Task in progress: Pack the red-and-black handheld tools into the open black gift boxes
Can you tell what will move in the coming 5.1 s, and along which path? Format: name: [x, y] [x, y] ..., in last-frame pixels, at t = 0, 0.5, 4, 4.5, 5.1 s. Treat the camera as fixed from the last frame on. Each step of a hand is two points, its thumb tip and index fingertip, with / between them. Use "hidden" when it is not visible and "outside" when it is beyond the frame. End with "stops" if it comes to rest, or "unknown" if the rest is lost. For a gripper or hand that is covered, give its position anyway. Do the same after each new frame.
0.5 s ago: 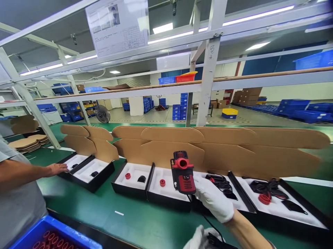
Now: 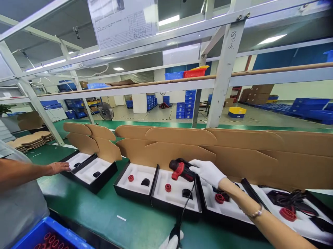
red-and-black corded tool: [183, 170] [182, 181] hidden [278, 201] [278, 201]
red-and-black corded tool: hidden hidden hidden [244, 204] [214, 188]
right hand: [192, 168]/[188, 168] [188, 185]/[178, 172] unknown

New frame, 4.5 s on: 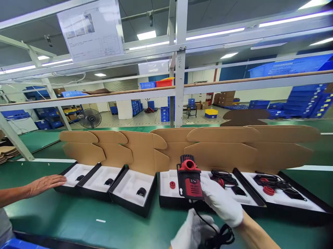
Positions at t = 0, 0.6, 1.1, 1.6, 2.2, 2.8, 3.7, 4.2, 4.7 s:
red-and-black corded tool: [189, 178] [181, 176] [181, 176] [188, 176] stops
open black gift box: [285, 196] [285, 196] [285, 196] [285, 196] [281, 192] [280, 193] [279, 191] stops
open black gift box: [177, 190] [177, 190] [177, 190] [178, 185] [177, 185] [175, 184] [176, 180] [176, 182] [175, 183]
left hand: [196, 208]/[215, 214] [194, 221]/[187, 208] [174, 189]/[175, 180] [188, 172]/[187, 168] [189, 174]/[186, 169] [186, 173]/[184, 171] stops
right hand: [194, 179]/[183, 179] [183, 170]/[180, 170] [181, 173]/[178, 168] unknown

